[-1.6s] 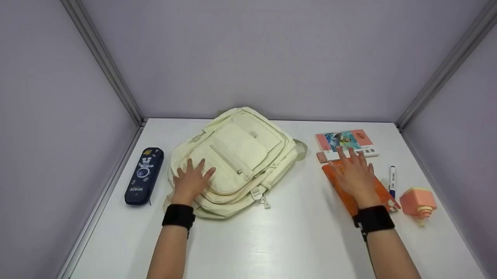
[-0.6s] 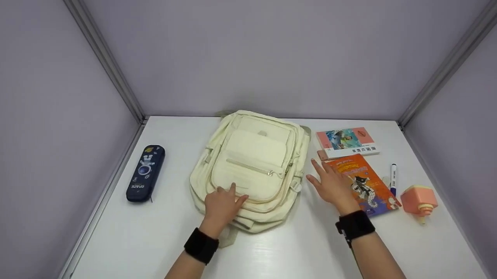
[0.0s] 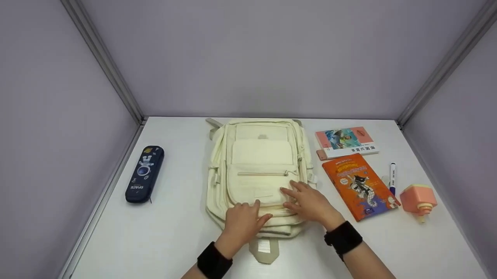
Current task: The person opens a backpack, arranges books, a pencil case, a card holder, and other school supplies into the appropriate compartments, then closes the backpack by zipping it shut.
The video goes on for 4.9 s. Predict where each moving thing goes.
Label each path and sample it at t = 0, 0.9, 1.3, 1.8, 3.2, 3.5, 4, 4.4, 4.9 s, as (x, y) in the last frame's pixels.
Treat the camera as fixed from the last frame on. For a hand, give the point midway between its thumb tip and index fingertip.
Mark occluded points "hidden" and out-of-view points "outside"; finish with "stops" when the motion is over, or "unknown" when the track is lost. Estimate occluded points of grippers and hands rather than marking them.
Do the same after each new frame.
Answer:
cream backpack: (260, 175) (261, 167) (261, 163) (261, 163) (260, 157) (261, 159) (264, 161) stops
left hand: (265, 206) (251, 185) (254, 181) (270, 189) (253, 163) (256, 166) (264, 169) (270, 169) (277, 184)

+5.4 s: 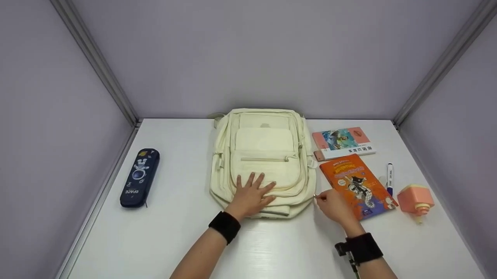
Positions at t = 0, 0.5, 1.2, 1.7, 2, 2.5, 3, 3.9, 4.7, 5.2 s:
left hand: (276, 188) (276, 187) (277, 183) (276, 184) (292, 195) (303, 199) (302, 202) (289, 202) (256, 207) (250, 205)
right hand: (316, 198) (305, 205) (302, 201) (299, 199) (304, 203) (300, 206) (303, 204) (301, 187) stops

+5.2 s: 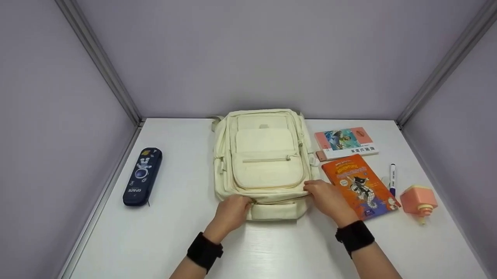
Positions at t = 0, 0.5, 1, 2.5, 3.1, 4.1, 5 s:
left hand: (251, 205) (254, 204) (255, 204) (215, 186) (212, 172) (211, 169) (258, 191)
right hand: (304, 190) (266, 195) (268, 199) (276, 199) (277, 199) (277, 200) (279, 191)

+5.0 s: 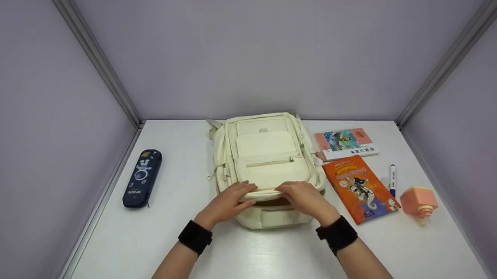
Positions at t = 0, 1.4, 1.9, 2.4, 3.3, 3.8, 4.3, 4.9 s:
left hand: (257, 193) (239, 158) (240, 144) (235, 125) (233, 120) stops
right hand: (278, 193) (307, 158) (272, 198) (273, 221) (291, 194) (343, 196) (331, 203) (368, 215)

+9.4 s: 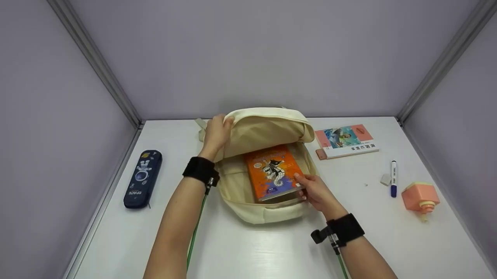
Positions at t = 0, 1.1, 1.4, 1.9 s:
orange cartoon book: (275, 173) (262, 161) stops
right hand: (295, 176) (286, 166) (286, 169) unknown

